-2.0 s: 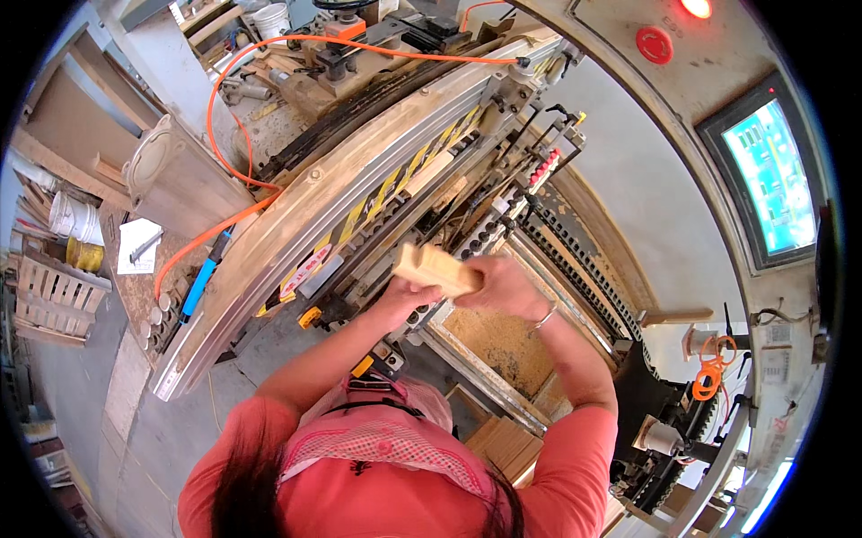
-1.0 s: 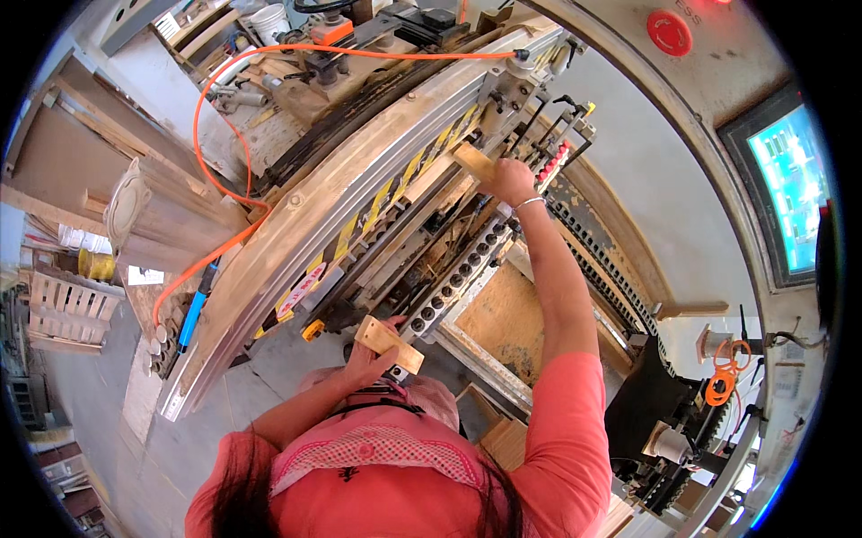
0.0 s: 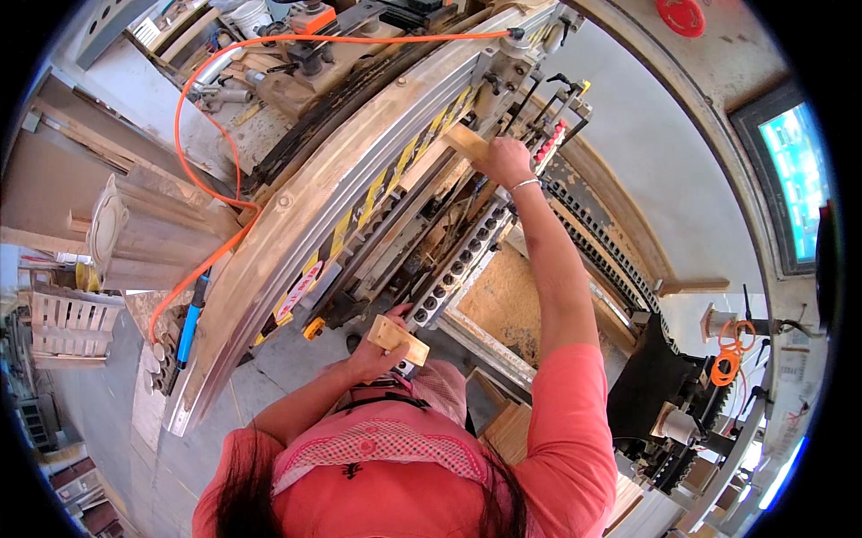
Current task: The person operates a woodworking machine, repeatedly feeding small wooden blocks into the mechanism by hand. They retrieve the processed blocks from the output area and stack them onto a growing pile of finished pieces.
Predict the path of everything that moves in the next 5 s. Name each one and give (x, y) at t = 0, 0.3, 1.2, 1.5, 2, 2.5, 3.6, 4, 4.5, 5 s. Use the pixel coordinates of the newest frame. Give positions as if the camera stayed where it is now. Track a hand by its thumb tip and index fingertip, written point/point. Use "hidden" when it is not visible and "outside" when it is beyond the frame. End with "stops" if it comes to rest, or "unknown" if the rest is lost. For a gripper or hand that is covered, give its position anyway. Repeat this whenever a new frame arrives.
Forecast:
small wooden block: (397, 340) (397, 340) (398, 341) (396, 342) (396, 342) (384, 343) (262, 278) (254, 282) (241, 273) hidden
small wooden block: (470, 145) (468, 143) (470, 145) (468, 145) (468, 144) (476, 145) hidden hidden (488, 157) (478, 153)
left hand: (404, 346)/(403, 327) (404, 346)/(403, 328) (404, 347)/(404, 329) (404, 348)/(402, 335) (404, 349)/(403, 330) (399, 346)/(395, 322) (252, 273)/(249, 267) (251, 277)/(249, 270) (258, 301)/(260, 295) (389, 352)/(385, 323)
right hand: (474, 164)/(493, 158) (473, 167)/(490, 157) (482, 169)/(495, 160) (481, 170)/(495, 160) (480, 168)/(493, 159) (489, 163)/(501, 151) (533, 377)/(545, 363) (533, 398)/(546, 390) (523, 326)/(534, 316) (493, 180)/(510, 156)

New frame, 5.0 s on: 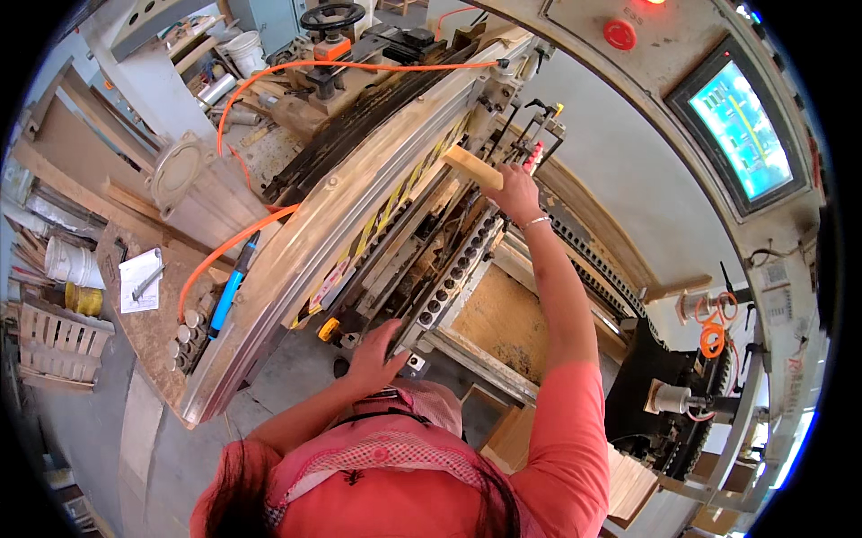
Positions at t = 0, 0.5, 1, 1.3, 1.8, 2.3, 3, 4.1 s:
left hand: (401, 351)/(396, 324) (410, 347)/(404, 319) (411, 350)/(402, 320) (411, 354)/(401, 325) (410, 355)/(400, 326) (409, 354)/(401, 324) (402, 330)/(407, 304) (411, 329)/(415, 299)
right hand: (486, 193)/(500, 171) (473, 183)/(487, 172) (478, 181)/(494, 173) (475, 179)/(491, 173) (476, 178)/(492, 173) (477, 175)/(488, 171) (438, 324)/(453, 312) outside

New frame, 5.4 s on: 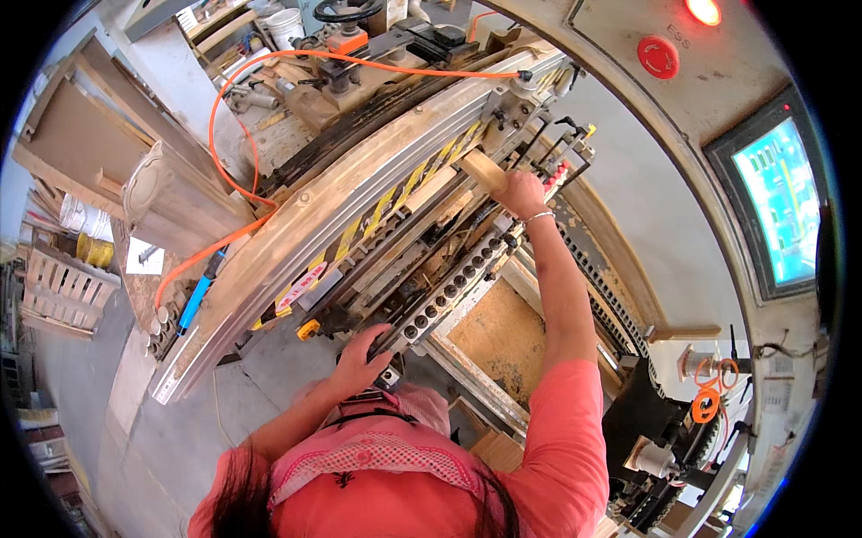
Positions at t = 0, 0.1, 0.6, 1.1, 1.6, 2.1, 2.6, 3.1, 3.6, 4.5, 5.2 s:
small wooden block: (482, 175) (481, 174) (438, 272) (387, 327) (386, 342) (387, 342) (387, 342) (389, 344) (385, 341) (238, 320) (258, 280)
small wooden block: (489, 169) (489, 169) (457, 266) (495, 181) (485, 175) (486, 174) (481, 171) (483, 172) (484, 170) (505, 191) (505, 190)
left hand: (388, 355)/(386, 327) (398, 348)/(395, 321) (449, 295)/(447, 259) (400, 330)/(399, 314) (397, 334)/(400, 321) (398, 333)/(401, 321) (398, 336)/(400, 332) (400, 341)/(401, 336) (399, 338)/(399, 325) (233, 320)/(230, 310) (252, 282)/(253, 274)
right hand: (495, 194)/(507, 185) (495, 194)/(508, 185) (475, 299)/(481, 272) (503, 211)/(518, 200) (490, 194)/(509, 184) (493, 200)/(514, 192) (484, 188)/(506, 187) (482, 189)/(504, 182) (487, 186)/(507, 182) (503, 213)/(516, 194) (524, 369)/(536, 361)

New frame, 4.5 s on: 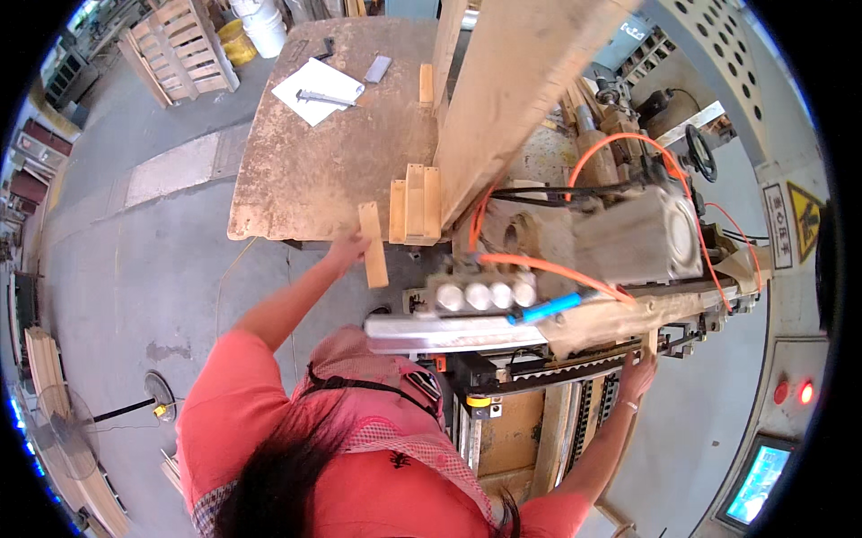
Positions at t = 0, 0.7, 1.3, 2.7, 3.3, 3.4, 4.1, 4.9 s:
small wooden block: (373, 245) (399, 217) (386, 209) hidden hidden hidden hidden hidden
small wooden block: (651, 344) (651, 344) (652, 343) (638, 314) stops
left hand: (370, 241)/(371, 228) (393, 213)/(397, 207) (376, 221)/(376, 220) (503, 386)/(521, 370) stops
right hand: (632, 352)/(648, 348) (563, 462)/(572, 462) (581, 436)/(588, 435) (625, 333)/(634, 334) stops

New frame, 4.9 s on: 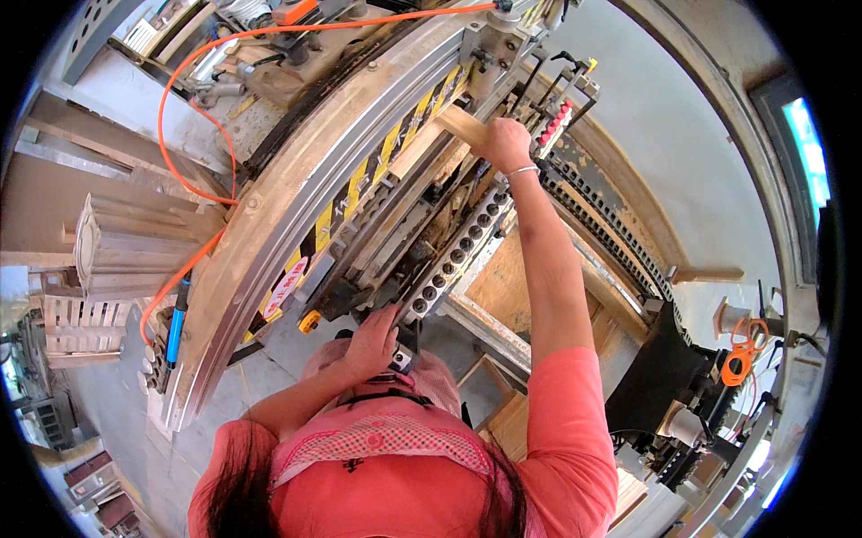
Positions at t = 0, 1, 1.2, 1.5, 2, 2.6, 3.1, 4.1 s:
small wooden block: (463, 126) (487, 135) (487, 135) (487, 135) (487, 135) (487, 135) (487, 135) (459, 208)
small wooden block: hidden hidden (442, 515) (442, 515) (451, 519) (450, 516) (525, 346) (473, 198)
left hand: (394, 332)/(395, 305) (400, 311)/(403, 282) (404, 307)/(407, 278) (403, 302)/(407, 273) (405, 301)/(407, 272) (407, 310)/(410, 281) (404, 319)/(407, 291) (430, 290)/(427, 253)
right hand: (477, 150)/(492, 140) (450, 361)/(467, 359) (435, 448)/(448, 450) (439, 505)/(457, 512) (442, 509)/(456, 517) (441, 507)/(457, 519) (523, 363)/(554, 352) (491, 239)/(504, 216)

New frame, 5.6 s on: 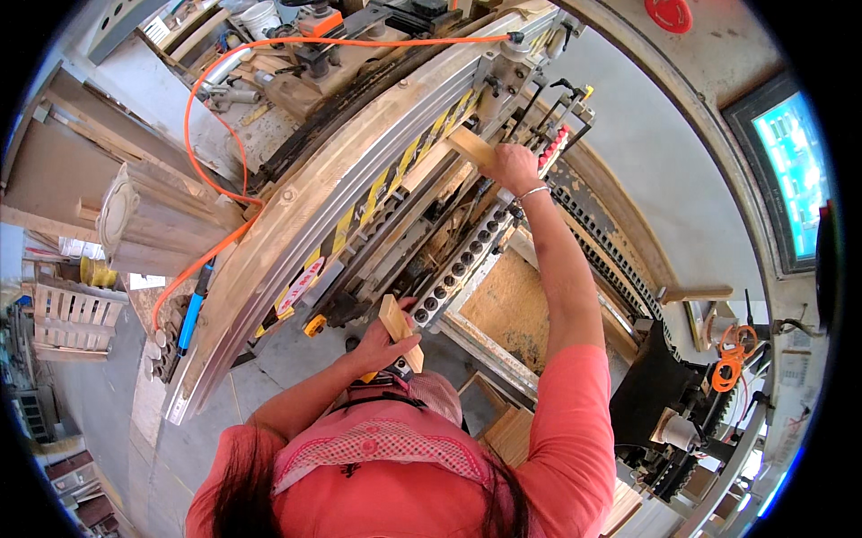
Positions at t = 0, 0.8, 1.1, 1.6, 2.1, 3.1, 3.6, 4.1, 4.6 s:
small wooden block: (400, 332) (403, 332) (402, 331) (403, 332) (402, 332) (402, 331) (407, 324) (329, 385) (240, 318)
small wooden block: (474, 148) (472, 146) (471, 146) (467, 147) (468, 146) (469, 146) (473, 145) (484, 143) (523, 178)
left hand: (415, 341)/(409, 326) (417, 342)/(414, 325) (417, 343)/(414, 326) (417, 347)/(415, 326) (415, 344)/(414, 327) (415, 343)/(417, 329) (426, 341)/(424, 298) (352, 385)/(353, 367) (242, 320)/(239, 312)
right hand: (483, 169)/(501, 162) (480, 171)/(495, 162) (476, 171)/(497, 160) (477, 169)/(495, 160) (476, 167)/(494, 159) (473, 164)/(489, 159) (477, 166)/(496, 159) (482, 160)/(500, 147) (516, 228)/(531, 216)

